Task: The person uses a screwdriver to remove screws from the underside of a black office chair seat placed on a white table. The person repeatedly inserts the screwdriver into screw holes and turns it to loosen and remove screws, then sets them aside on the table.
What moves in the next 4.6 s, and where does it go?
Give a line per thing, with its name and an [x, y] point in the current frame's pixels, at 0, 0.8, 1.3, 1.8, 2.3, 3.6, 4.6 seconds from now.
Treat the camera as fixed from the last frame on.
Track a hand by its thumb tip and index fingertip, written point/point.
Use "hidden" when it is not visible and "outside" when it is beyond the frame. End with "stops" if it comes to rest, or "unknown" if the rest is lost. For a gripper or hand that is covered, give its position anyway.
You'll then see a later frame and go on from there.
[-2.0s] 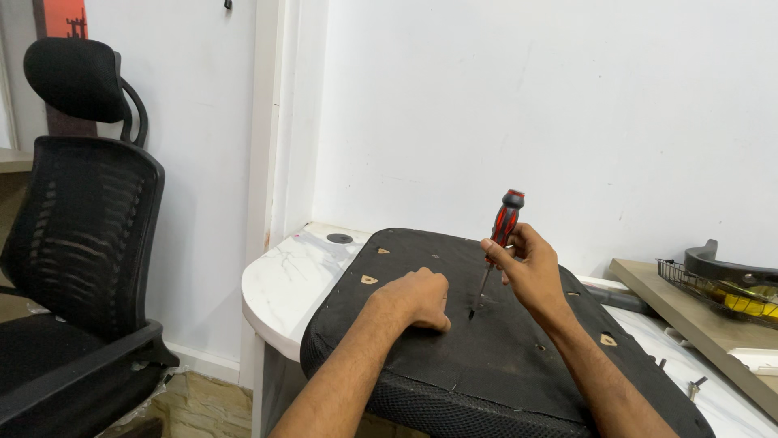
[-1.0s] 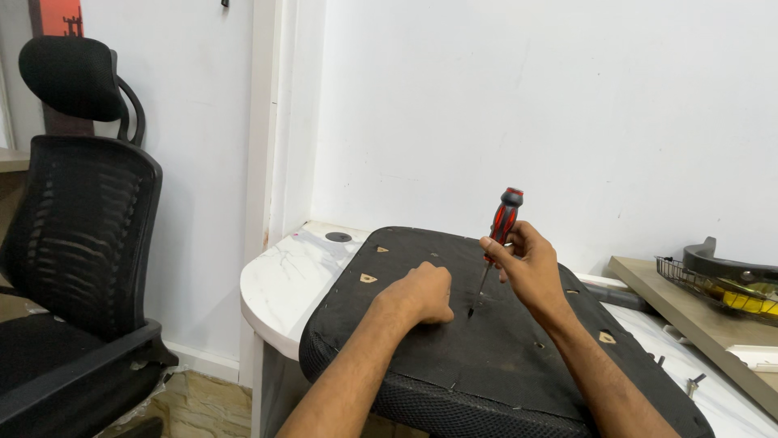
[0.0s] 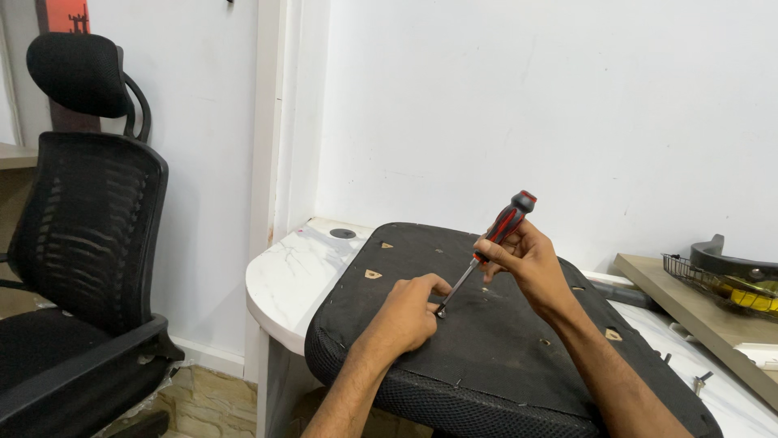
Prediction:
red and black screwdriver: [494, 240] [496, 244] [499, 245] [498, 276] [666, 285] [715, 346] hidden
small black screw: [440, 313] [441, 311] [455, 306] [470, 300] hidden hidden hidden
left hand: [427, 314]/[447, 294] [437, 311]/[448, 299] [447, 308]/[458, 300] [466, 284]/[467, 274] [548, 340]/[533, 319] [492, 324]/[475, 306] [365, 322]/[303, 321]
right hand: [482, 245]/[487, 239] [482, 250]/[482, 232] [478, 257]/[491, 259] [473, 295]/[476, 294] [639, 306]/[665, 321] [683, 354]/[715, 368] [630, 326]/[651, 366]

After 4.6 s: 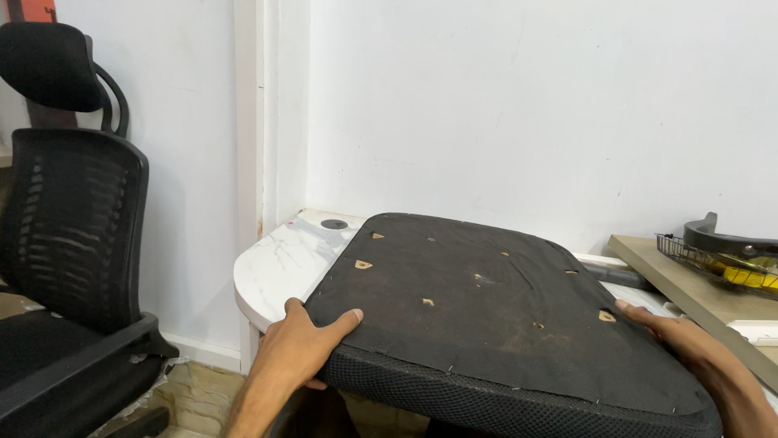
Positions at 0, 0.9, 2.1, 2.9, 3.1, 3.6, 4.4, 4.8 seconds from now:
red and black screwdriver: hidden [620, 387] [604, 298] [507, 327] [507, 327] [538, 323] [499, 215] [474, 221]
black office chair seat: [484, 315] [480, 317] [440, 295] [459, 294] [459, 295] [473, 312] [505, 331] [505, 331]
small black screw: [432, 238] [432, 238] [432, 238] [432, 238] [432, 238] [432, 238] [432, 238] [433, 296]
left hand: [358, 313]/[296, 314] [352, 280]/[323, 294] [434, 340]/[361, 327] [343, 267]/[299, 246] [325, 262]/[288, 256] [344, 294]/[289, 289] [418, 304]/[405, 292] [426, 290]/[426, 292]
right hand: [627, 306]/[648, 344] [600, 434]/[588, 369] [584, 310]/[591, 302] [459, 341]/[478, 325] [461, 338]/[474, 316] [518, 345]/[521, 327] [485, 202]/[501, 209] [460, 209]/[481, 210]

